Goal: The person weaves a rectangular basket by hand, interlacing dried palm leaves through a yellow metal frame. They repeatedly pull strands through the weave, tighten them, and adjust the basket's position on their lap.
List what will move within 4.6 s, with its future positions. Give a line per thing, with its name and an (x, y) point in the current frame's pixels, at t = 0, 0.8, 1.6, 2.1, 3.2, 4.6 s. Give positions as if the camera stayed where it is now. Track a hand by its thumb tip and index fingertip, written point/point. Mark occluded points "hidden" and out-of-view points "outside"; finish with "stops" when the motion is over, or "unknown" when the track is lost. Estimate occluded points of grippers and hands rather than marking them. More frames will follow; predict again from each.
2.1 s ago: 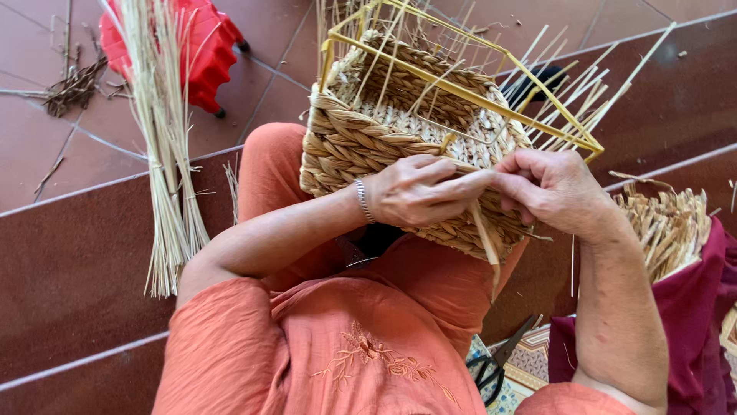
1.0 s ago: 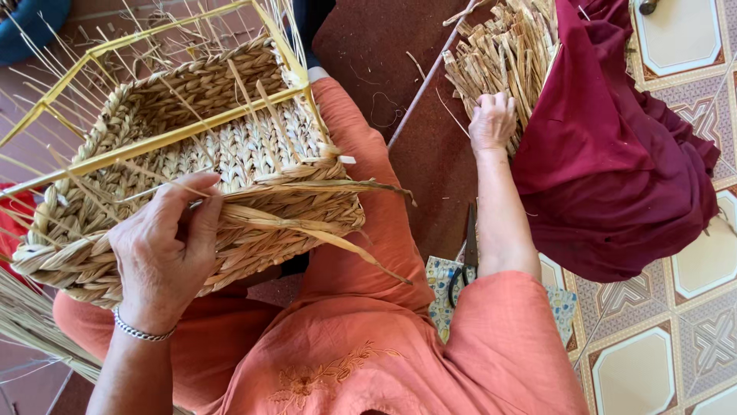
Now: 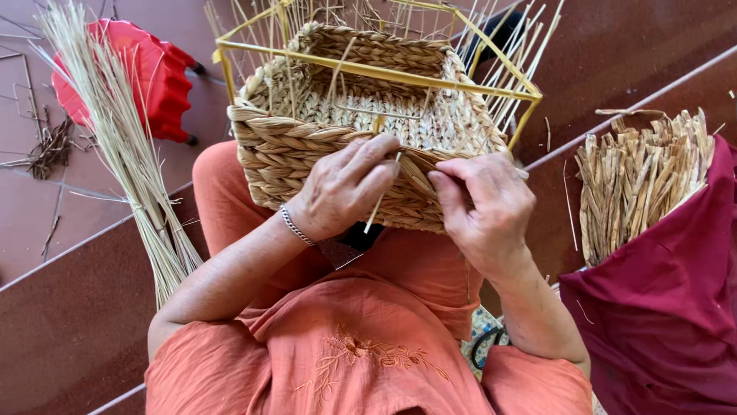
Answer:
dried palm leaf strand: (420, 164) (425, 184) (465, 162) (452, 158) (493, 161) (475, 172)
left hand: (385, 175)/(388, 166) (406, 128)/(423, 94) (435, 184)/(428, 158) (412, 182)/(420, 165) (427, 175)/(466, 130) (460, 145)/(452, 137)
right hand: (433, 172)/(444, 171) (424, 205)/(452, 183) (478, 153)/(496, 138) (455, 147)/(480, 147) (485, 173)/(500, 155) (488, 183)/(499, 188)

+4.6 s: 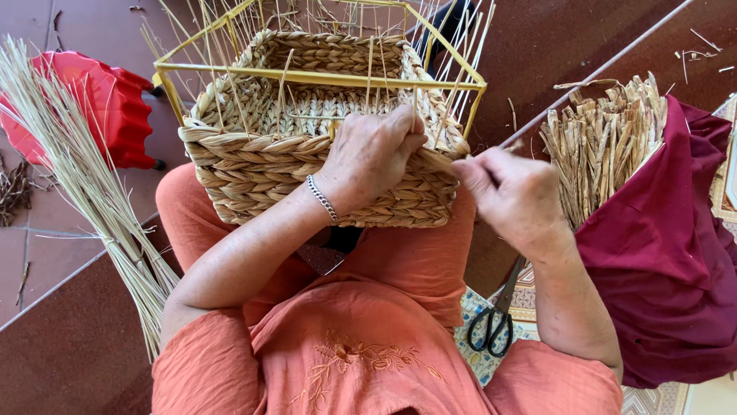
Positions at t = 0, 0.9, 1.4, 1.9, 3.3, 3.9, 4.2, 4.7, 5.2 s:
dried palm leaf strand: (440, 161) (468, 158) (470, 149) (465, 138) (524, 143) (486, 84) (563, 114) (412, 94) (492, 130)
left hand: (422, 136)/(413, 130) (419, 141)/(426, 119) (428, 146)/(452, 113) (430, 149)/(447, 117) (452, 167)/(467, 133) (438, 133)/(444, 113) (433, 161)/(433, 134) (390, 180)/(402, 165) (386, 176)/(398, 165)
right hand: (454, 170)/(465, 173) (430, 191)/(434, 177) (475, 156)/(488, 138) (479, 132)/(482, 130) (540, 141)/(544, 129) (467, 123)/(468, 104) (462, 111)/(465, 102) (496, 128)/(483, 105) (566, 113)/(556, 115)

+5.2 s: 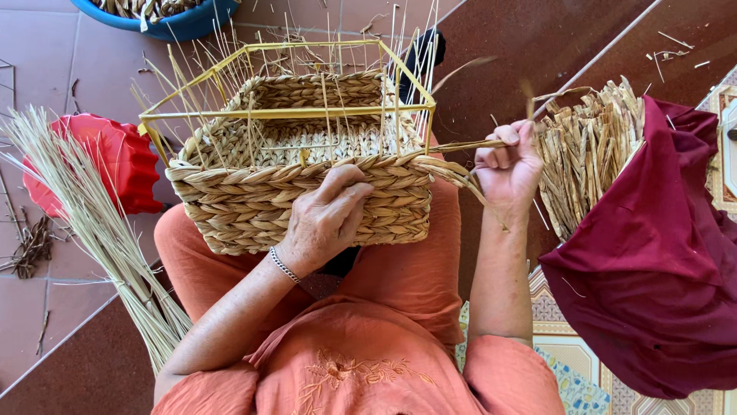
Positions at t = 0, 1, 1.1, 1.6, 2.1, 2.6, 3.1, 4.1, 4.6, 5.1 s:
woven basket with yellow metal frame: (305, 159) (305, 161) (304, 160) (306, 160) (303, 158) (310, 155) (320, 150) (317, 151) (298, 162) (300, 164)
dried palm leaf strand: (466, 145) (279, 212) (277, 217) (331, 276) (392, 247) (390, 239) (395, 231) (403, 232) (381, 230) (364, 238)
dried palm leaf strand: hidden hidden hidden hidden hidden hidden (599, 156) (463, 141) (368, 220) (207, 271)
left hand: (359, 197)/(367, 185) (377, 170)/(396, 168) (382, 171)/(399, 170) (406, 215)/(411, 196) (391, 150)/(405, 102) (408, 140)/(408, 105) (372, 191)/(372, 157) (379, 177)/(373, 153) (304, 172)/(325, 173) (95, 180)/(62, 147)
right hand: (533, 123)/(523, 126) (438, 192)/(445, 174) (455, 178)/(447, 154) (437, 139)/(433, 139) (436, 130)/(419, 131) (444, 134)/(406, 137) (602, 149)/(608, 143) (472, 159)/(479, 153) (433, 171)/(420, 146) (410, 175)/(403, 163)

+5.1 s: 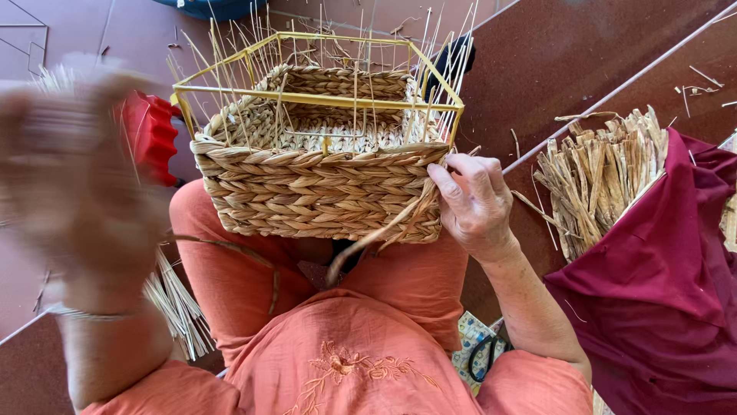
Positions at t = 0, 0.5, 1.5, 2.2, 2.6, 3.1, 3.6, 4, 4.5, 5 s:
woven basket with yellow metal frame: (326, 152) (326, 150) (318, 148) (316, 151) (316, 150) (315, 152) (308, 150) (319, 150) (312, 152) (312, 154)
dried palm leaf strand: (380, 234) (425, 245) hidden hidden hidden hidden hidden hidden hidden hidden
dried palm leaf strand: (225, 246) (283, 170) (266, 215) (245, 232) (347, 219) (260, 231) (258, 170) (308, 171) (285, 139) (257, 191)
left hand: (130, 142)/(104, 105) (415, 166)/(432, 143) (423, 147)/(416, 151) (363, 160)/(375, 131) (327, 175)/(334, 151) (367, 226)/(369, 188) (355, 172)/(361, 146) (397, 151)/(400, 132) (394, 209)/(394, 201) (358, 186)/(367, 159)
right hand: (432, 177)/(429, 163) (439, 173)/(445, 162) (436, 136)/(443, 117) (421, 163)/(422, 153) (420, 144)/(432, 147) (425, 131)/(422, 135) (408, 158)/(406, 142) (426, 155)/(423, 142) (407, 148)/(404, 133) (399, 141)/(402, 140)

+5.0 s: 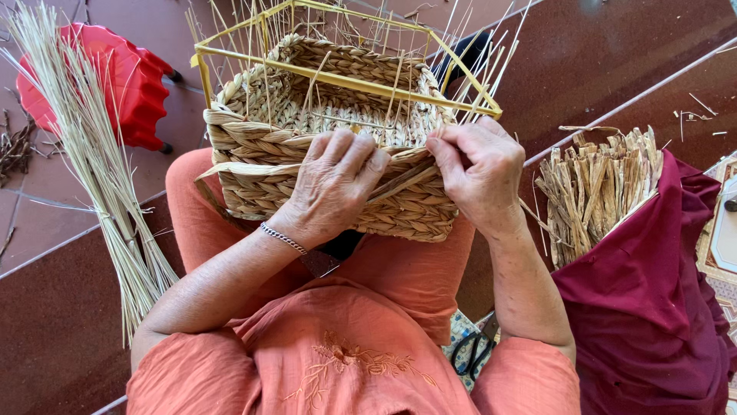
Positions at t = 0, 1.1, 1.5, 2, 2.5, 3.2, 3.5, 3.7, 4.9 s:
woven basket with yellow metal frame: (334, 136) (333, 136) (332, 135) (358, 130) (370, 130) (369, 138) (370, 143) (365, 142) (354, 140)
dried palm leaf strand: (271, 169) (266, 192) (250, 246) (356, 224) (363, 196) (363, 196) (363, 196) (363, 196) (347, 204)
dried palm leaf strand: hidden hidden hidden hidden (582, 194) (571, 183) (465, 201) (435, 196) (30, 139)
left hand: (377, 175)/(390, 148) (392, 143)/(396, 126) (395, 200)/(405, 184) (348, 146)/(367, 131) (349, 126)/(356, 118) (352, 128)/(354, 122) (443, 204)/(446, 173) (416, 188)/(426, 182) (258, 118)/(255, 103)
right hand: (427, 134)/(432, 134) (433, 142)/(428, 133) (414, 138)/(415, 128) (426, 128)/(435, 135) (576, 181)/(579, 181) (566, 206)/(564, 202) (478, 233)/(483, 221) (454, 228)/(458, 217) (428, 126)/(438, 127)

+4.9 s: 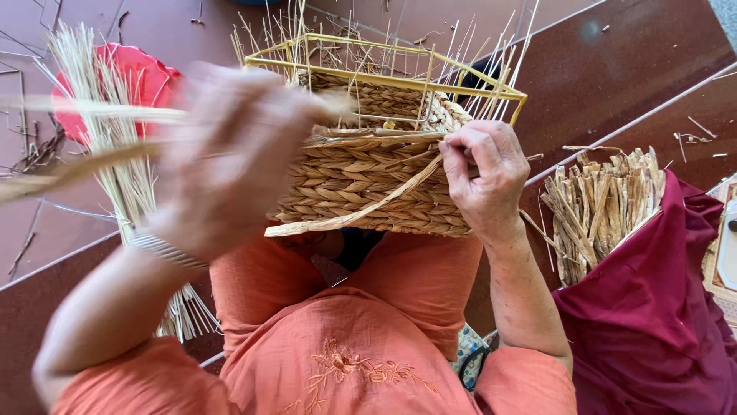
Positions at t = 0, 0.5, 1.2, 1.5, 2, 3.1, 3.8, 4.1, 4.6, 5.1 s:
dried palm leaf strand: (363, 211) (292, 172) (273, 179) (311, 177) hidden hidden hidden hidden hidden hidden
dried palm leaf strand: (115, 133) (463, 171) (300, 180) (332, 121) (329, 129) (369, 184) (340, 211) (333, 205) (274, 189) (372, 215)
left hand: (299, 123)/(299, 110) (427, 158)/(431, 140) (387, 154)/(396, 134) (406, 184)/(422, 153) (400, 149)/(402, 148) (346, 211)/(342, 178) (286, 270)/(286, 253) (262, 259)/(259, 256) (158, 217)/(145, 199) (356, 142)/(359, 114)
right hand: (443, 138)/(452, 139) (447, 151)/(453, 150) (439, 148)/(430, 125) (431, 132)/(435, 120) (431, 133)/(431, 119) (417, 107)/(413, 112) (393, 128)/(393, 127) (396, 129)/(393, 126) (392, 168)/(392, 152) (406, 174)/(409, 169)

